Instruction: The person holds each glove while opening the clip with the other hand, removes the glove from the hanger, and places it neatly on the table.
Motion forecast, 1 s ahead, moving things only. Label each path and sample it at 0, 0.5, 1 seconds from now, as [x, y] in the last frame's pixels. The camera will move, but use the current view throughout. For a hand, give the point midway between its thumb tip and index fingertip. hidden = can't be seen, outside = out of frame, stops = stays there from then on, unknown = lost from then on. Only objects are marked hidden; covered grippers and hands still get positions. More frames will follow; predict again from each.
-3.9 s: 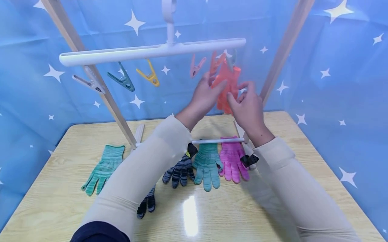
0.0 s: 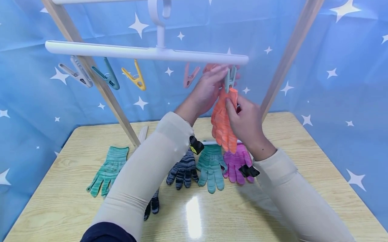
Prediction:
orange knit glove: hidden [226, 124] [232, 132]

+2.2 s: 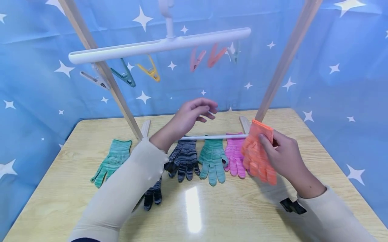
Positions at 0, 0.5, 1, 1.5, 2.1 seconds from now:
orange knit glove: [259, 153] [269, 161] [280, 169] [284, 172] [283, 167]
left hand: [218, 106] [203, 135] [192, 159] [195, 166] [198, 170]
right hand: [267, 142] [281, 152] [293, 158] [288, 152] [279, 147]

